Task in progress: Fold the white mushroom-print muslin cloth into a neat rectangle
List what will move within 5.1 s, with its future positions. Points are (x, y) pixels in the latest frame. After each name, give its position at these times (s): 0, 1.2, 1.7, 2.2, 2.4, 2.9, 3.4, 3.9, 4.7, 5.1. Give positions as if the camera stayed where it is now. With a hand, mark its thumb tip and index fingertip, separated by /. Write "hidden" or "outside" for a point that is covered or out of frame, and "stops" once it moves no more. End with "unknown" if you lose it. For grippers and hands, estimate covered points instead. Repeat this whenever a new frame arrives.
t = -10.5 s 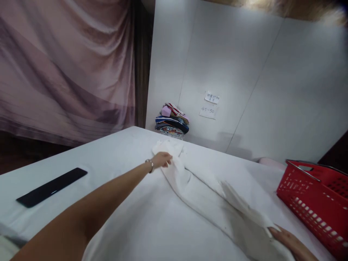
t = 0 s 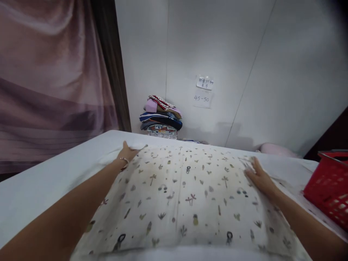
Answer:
white printed muslin cloth: (188, 192) (183, 213) (176, 235) outside outside (143, 245) (146, 250) outside stops
right hand: (248, 169)/(254, 159) outside outside/(320, 251) outside outside (215, 236)/(215, 214) (230, 234)/(224, 214) (237, 233)/(230, 209) (238, 251)/(226, 212) (238, 254)/(224, 206)

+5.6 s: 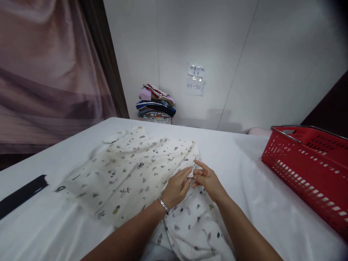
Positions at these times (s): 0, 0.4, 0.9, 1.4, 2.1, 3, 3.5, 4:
white printed muslin cloth: (144, 181) (144, 180) (143, 180) (142, 180) (151, 179) (166, 183) stops
left hand: (189, 180)/(194, 169) (189, 178)/(194, 171) (188, 177)/(192, 179) (190, 176)/(196, 175) (191, 150)/(196, 147) (185, 149)/(188, 147) (180, 149)/(184, 149) (180, 154)/(182, 155)
right hand: (194, 176)/(193, 160) (192, 175)/(190, 165) (191, 176)/(186, 171) (194, 174)/(193, 175) (234, 169)/(233, 170) (258, 163)/(263, 163) (258, 160)/(263, 160) (264, 160)/(270, 161)

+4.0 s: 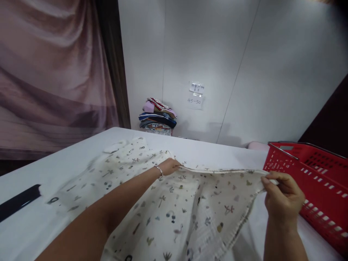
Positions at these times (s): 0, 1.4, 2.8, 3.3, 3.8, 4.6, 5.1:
white printed muslin cloth: (163, 196) (170, 199) (184, 131) (169, 157) (184, 183) (188, 189) (190, 190)
left hand: (180, 167)/(181, 169) (166, 137)/(163, 140) (182, 88)/(175, 93) (183, 173)/(186, 176) (204, 237)/(202, 236) (203, 235)/(199, 233) (177, 215)/(179, 209)
right hand: (262, 177)/(268, 178) (274, 157)/(271, 154) (280, 103)/(279, 103) (280, 183)/(278, 185) outside/(316, 246) (203, 236)/(199, 222) (205, 246)/(201, 239)

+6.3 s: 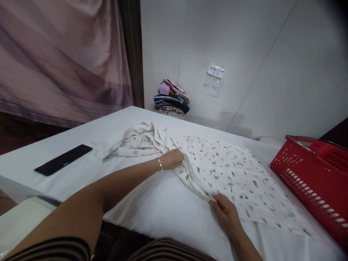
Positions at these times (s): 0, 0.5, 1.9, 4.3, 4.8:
white printed muslin cloth: (202, 163) (203, 162) (192, 171) (193, 165) (193, 167)
left hand: (181, 164)/(181, 164) (183, 164)/(182, 165) (155, 195)/(156, 194) (93, 134)/(99, 136) (105, 144)/(104, 145)
right hand: (213, 202)/(210, 199) (213, 201)/(210, 199) (211, 212)/(205, 207) (184, 197)/(178, 197) (180, 196)/(179, 201)

